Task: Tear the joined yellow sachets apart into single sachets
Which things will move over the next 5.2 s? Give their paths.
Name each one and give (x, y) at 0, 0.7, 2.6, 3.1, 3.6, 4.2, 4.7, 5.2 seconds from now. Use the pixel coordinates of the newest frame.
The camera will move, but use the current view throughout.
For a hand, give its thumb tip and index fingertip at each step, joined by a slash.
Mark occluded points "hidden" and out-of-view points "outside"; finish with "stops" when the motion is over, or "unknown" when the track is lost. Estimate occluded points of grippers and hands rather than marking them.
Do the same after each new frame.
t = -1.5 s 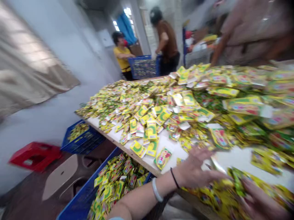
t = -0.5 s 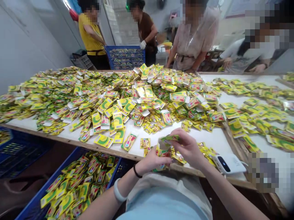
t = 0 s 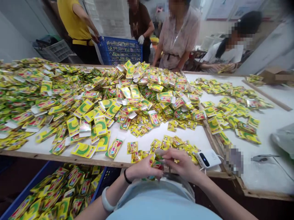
yellow-green watermelon carton: (154, 119) (154, 119) (154, 119) (154, 119) (154, 119) (155, 114) (156, 126) (157, 132)
folded green and yellow sachets: hidden (172, 125) hidden (162, 127) (163, 130) (170, 131) (164, 130) (170, 123)
left hand: (165, 175)/(166, 166) (129, 136)/(129, 130) unknown
right hand: (166, 159)/(165, 162) (178, 129)/(173, 124) unknown

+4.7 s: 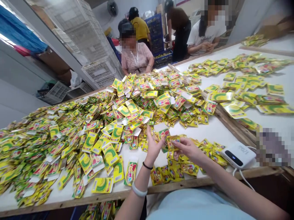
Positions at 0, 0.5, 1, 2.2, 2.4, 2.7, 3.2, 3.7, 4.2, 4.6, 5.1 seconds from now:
yellow-green watermelon carton: (164, 138) (167, 146) (171, 161) hidden hidden hidden hidden hidden hidden hidden hidden
yellow-green watermelon carton: (131, 172) (131, 172) (131, 172) (131, 172) (131, 172) (131, 172) (131, 172) (131, 172) (142, 159) (160, 161) (164, 164)
joined yellow sachets: hidden hidden hidden (152, 145) (155, 145) (156, 148) (167, 144) (165, 154) (167, 151) (165, 152) hidden
green sachet: hidden hidden hidden (185, 119) (186, 121) (184, 128) (177, 142) (166, 152) (166, 148) (165, 150) hidden
left hand: (164, 135)/(158, 127) (180, 157)/(177, 152) (180, 171)/(181, 165) (150, 147)/(149, 141) (154, 147)/(152, 141) (155, 148)/(153, 144) (165, 143)/(167, 140) (157, 155)/(158, 149) (147, 161)/(145, 156) (170, 169)/(166, 156) (174, 171)/(167, 150)
right hand: (173, 144)/(170, 146) (176, 141)/(172, 139) (180, 155)/(177, 158) (184, 124)/(184, 118) (190, 125)/(185, 120) (189, 131)/(184, 127) (179, 135)/(180, 139) (168, 155)/(165, 150) (167, 149)/(167, 147) (167, 152)/(163, 150) (169, 160)/(164, 161)

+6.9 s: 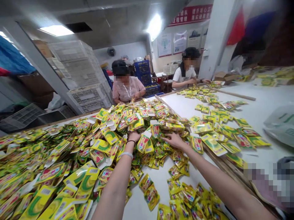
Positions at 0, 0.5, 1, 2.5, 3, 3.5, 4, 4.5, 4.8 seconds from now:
yellow-green watermelon carton: (145, 143) (145, 143) (145, 143) (145, 143) (145, 143) (145, 143) (145, 143) (145, 143) (165, 152)
folded green and yellow sachets: hidden hidden hidden hidden hidden (156, 206) (162, 207) (173, 196) (200, 181)
right hand: (164, 140)/(166, 135) (163, 179)/(166, 174) (191, 182)/(187, 180) unknown

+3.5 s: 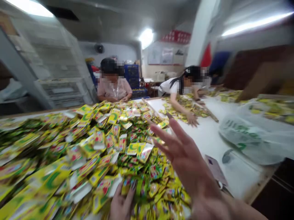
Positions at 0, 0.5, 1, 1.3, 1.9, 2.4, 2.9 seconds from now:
yellow-green watermelon carton: (145, 152) (145, 152) (145, 152) (147, 146) (146, 168) (154, 195) (163, 193)
folded green and yellow sachets: (134, 186) (139, 186) (150, 176) (172, 166) (172, 153) (158, 181) hidden
left hand: (133, 184)/(128, 177) (138, 184)/(128, 178) (147, 176)/(149, 172) (151, 150)/(146, 146) (154, 173)/(156, 173) (164, 208)/(163, 198) (174, 211)/(165, 178)
right hand: (167, 171)/(171, 128) (145, 191)/(149, 195) (153, 179)/(150, 170) (173, 172)/(168, 164) (172, 158)/(170, 151) (164, 187)/(156, 191) (173, 191)/(172, 198)

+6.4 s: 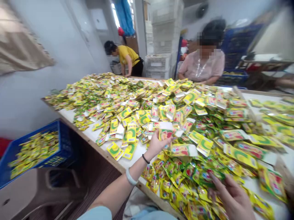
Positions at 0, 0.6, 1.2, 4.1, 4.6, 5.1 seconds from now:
yellow-green watermelon carton: (166, 132) (190, 172) (199, 197) hidden hidden hidden
left hand: (174, 141)/(169, 133) (202, 187)/(204, 175) (207, 215)/(209, 206) unknown

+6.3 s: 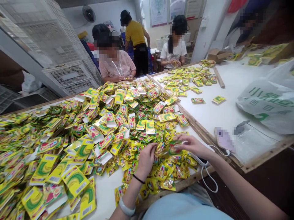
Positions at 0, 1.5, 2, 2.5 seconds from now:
folded green and yellow sachets: (166, 149) hidden (159, 139) hidden

